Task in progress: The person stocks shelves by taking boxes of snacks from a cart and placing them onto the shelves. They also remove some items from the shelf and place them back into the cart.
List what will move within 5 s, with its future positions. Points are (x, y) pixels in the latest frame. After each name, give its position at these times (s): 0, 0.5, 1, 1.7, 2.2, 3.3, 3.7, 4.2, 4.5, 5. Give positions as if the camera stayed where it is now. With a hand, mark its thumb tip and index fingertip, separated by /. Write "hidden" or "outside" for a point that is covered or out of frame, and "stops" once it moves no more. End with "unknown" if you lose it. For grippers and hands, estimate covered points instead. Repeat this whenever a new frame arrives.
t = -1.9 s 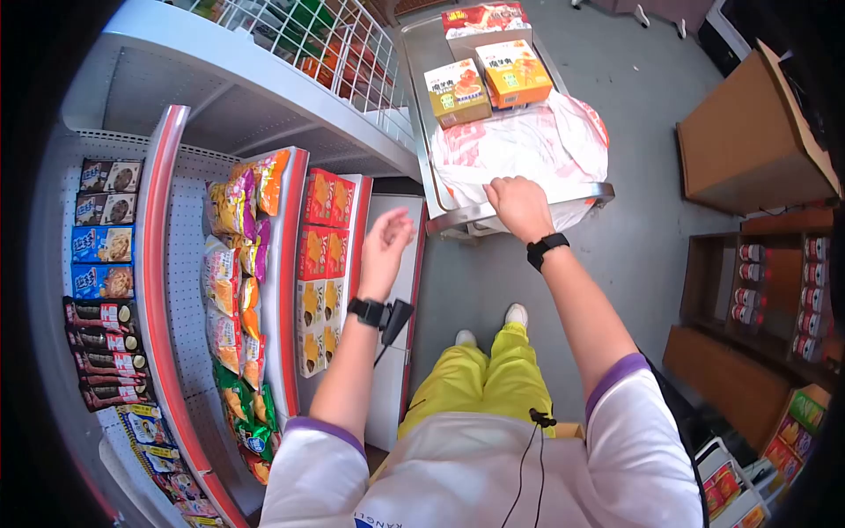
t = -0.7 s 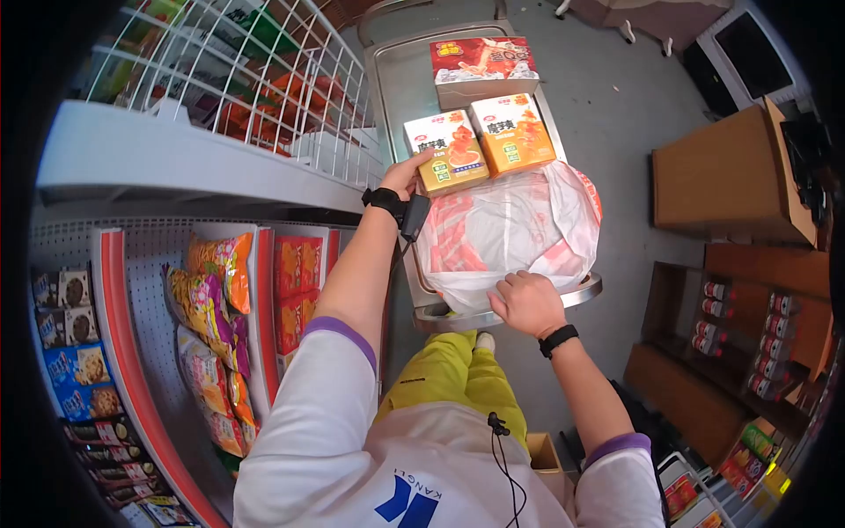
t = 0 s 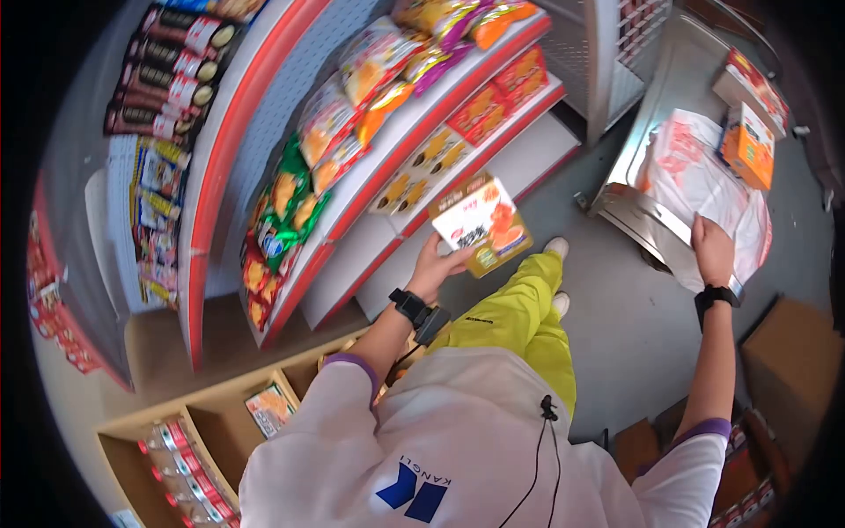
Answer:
olive and white snack box: (481, 224) (358, 258) (372, 230) stops
orange and white snack box: (749, 145) (749, 145) (749, 145) (749, 145) (749, 145) (747, 147) (749, 148) (745, 149) (743, 154) (582, 217)
left hand: (468, 248)/(457, 231) (366, 281)/(353, 272) (372, 244)/(363, 235) (377, 252)/(364, 247) (534, 253)/(540, 242) (751, 140)/(735, 143) (746, 135)/(725, 126) (749, 143)/(717, 122) (745, 139)/(730, 149) (559, 261)/(565, 218)
right hand: (698, 217)/(700, 237) (710, 221)/(714, 218) (711, 219)/(720, 231) (728, 229)/(730, 225) (705, 218)/(705, 230) (715, 222)/(715, 234) (712, 222)/(712, 234) (714, 224)/(713, 235) (714, 225)/(712, 236) (705, 223)/(703, 235)

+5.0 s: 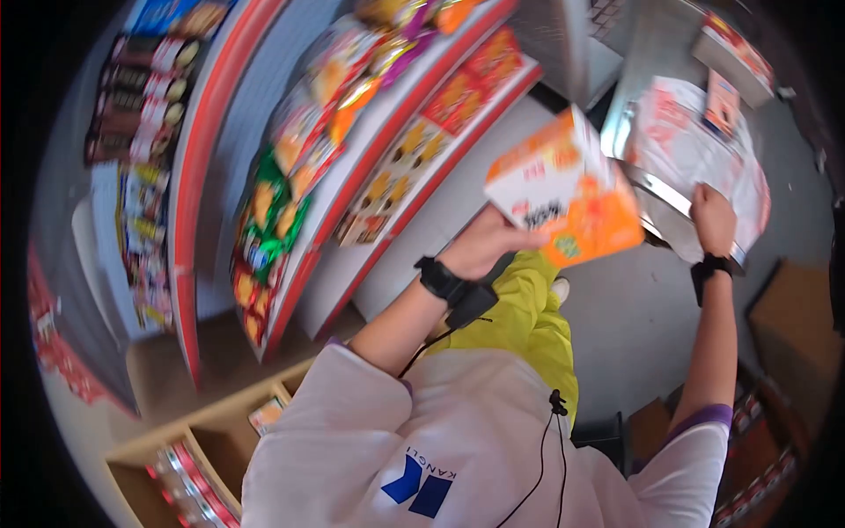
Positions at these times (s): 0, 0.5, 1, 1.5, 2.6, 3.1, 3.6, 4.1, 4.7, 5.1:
orange and white snack box: (565, 189) (349, 301) (334, 266) (342, 255) stops
left hand: (545, 239)/(548, 193) (362, 324)/(341, 308) (341, 279)/(329, 270) (348, 269)/(340, 260) (520, 263)/(525, 253) (678, 138)/(678, 132) (716, 189)/(722, 185) (677, 194)/(677, 176) (602, 307)/(599, 284) (570, 327)/(563, 309)
right hand: (700, 188)/(699, 200) (702, 188)/(707, 191) (731, 198)/(738, 189) (694, 182)/(702, 216) (703, 193)/(702, 206) (709, 194)/(708, 208) (695, 199)/(700, 209) (714, 156)/(709, 164) (717, 101)/(734, 117) (716, 108)/(715, 114)

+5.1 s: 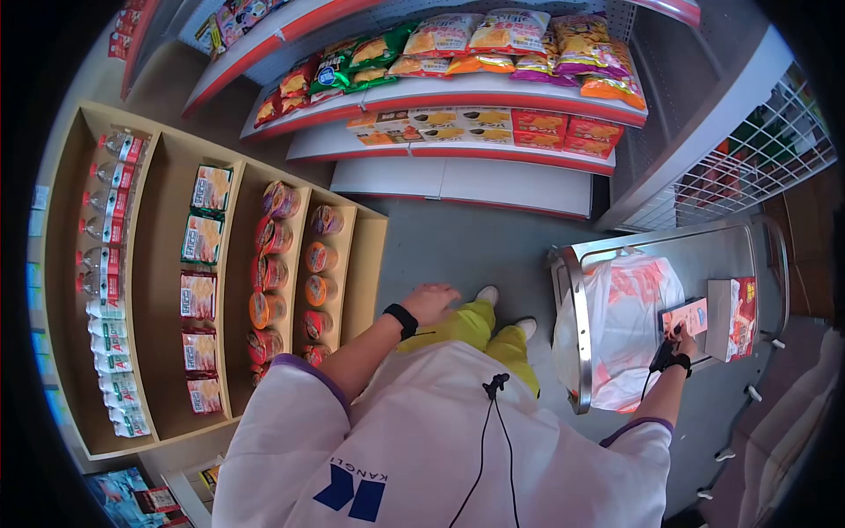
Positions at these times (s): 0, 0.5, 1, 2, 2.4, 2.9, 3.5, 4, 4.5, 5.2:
olive and white snack box: (397, 127) (397, 127) (397, 127) (401, 125) (397, 127) (384, 128) stops
orange and white snack box: (368, 129) (368, 129) (368, 129) (368, 129) (370, 133) (358, 131) (348, 130) stops
slim pink and blue biscuit box: (685, 319) (686, 321) (670, 345) (405, 254) (397, 230) (399, 194) (408, 179) (405, 132) stops
left hand: (448, 310)/(456, 297) (466, 315)/(473, 302) (460, 282)/(468, 266) (387, 128)/(388, 110) (375, 129)/(381, 109) (367, 132)/(371, 112) (389, 170)/(403, 160) (391, 127)/(396, 117) (395, 121)/(400, 109) (397, 122)/(400, 110)
right hand: (682, 322)/(678, 324) (687, 329)/(688, 330) (670, 368)/(683, 349) (406, 264)/(419, 252) (400, 238)/(410, 227) (403, 202)/(412, 190) (414, 187)/(419, 172) (425, 217)/(437, 203) (425, 223)/(436, 211) (431, 231)/(439, 221)

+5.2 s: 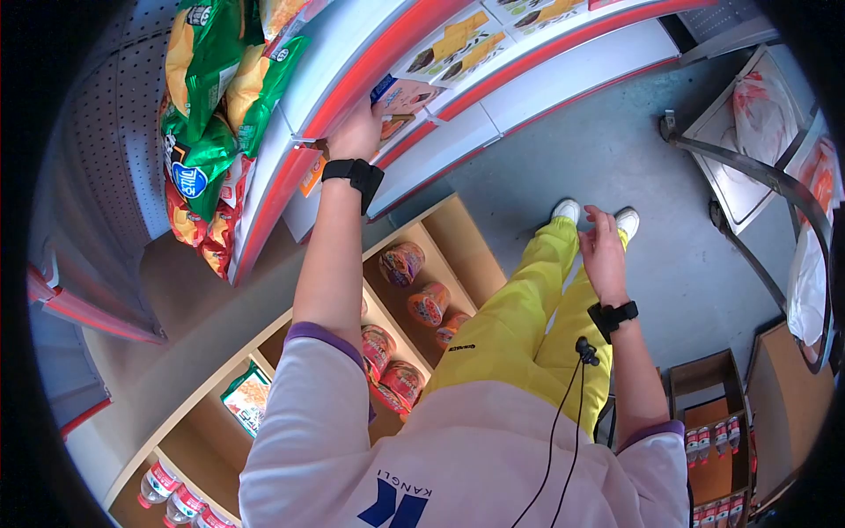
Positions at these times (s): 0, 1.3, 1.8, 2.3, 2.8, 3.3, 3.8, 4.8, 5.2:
left hand: (382, 103)/(368, 82) (389, 119)/(365, 100) (503, 280)/(503, 255) (508, 220)/(504, 207) (605, 389)/(599, 376) (664, 371)/(660, 349) (647, 383)/(634, 369) (665, 376)/(653, 359) (646, 382)/(635, 370)
right hand: (586, 235)/(590, 211) (614, 266)/(623, 244) (683, 355)/(689, 345) unknown

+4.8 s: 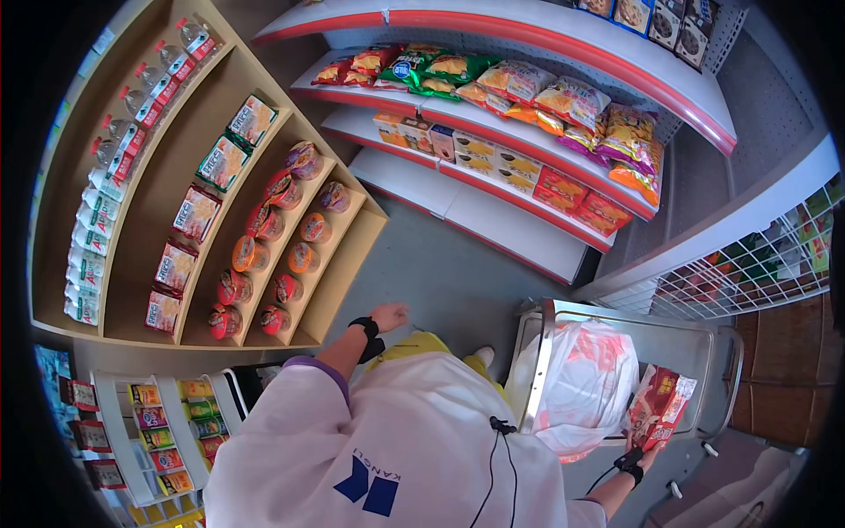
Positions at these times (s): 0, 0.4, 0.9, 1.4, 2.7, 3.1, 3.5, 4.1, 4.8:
large red snack box: (659, 408) (679, 384) (502, 245) (370, 185) (346, 132) (350, 121) (361, 126) (339, 112) (350, 118)
left hand: (407, 320)/(408, 311) (390, 330)/(389, 323) (363, 319)/(364, 312) (288, 335)/(290, 333) (311, 327)/(314, 325) (320, 331)/(323, 332) (314, 311)/(317, 311) (316, 296)/(319, 296) (318, 306)/(321, 304)
right hand: (666, 440)/(654, 430) (691, 427)/(676, 415) (565, 261)/(541, 263) (395, 182)/(388, 193) (355, 127)/(363, 135) (356, 106)/(368, 110) (370, 120)/(379, 116) (336, 116)/(338, 105) (352, 121)/(348, 113)

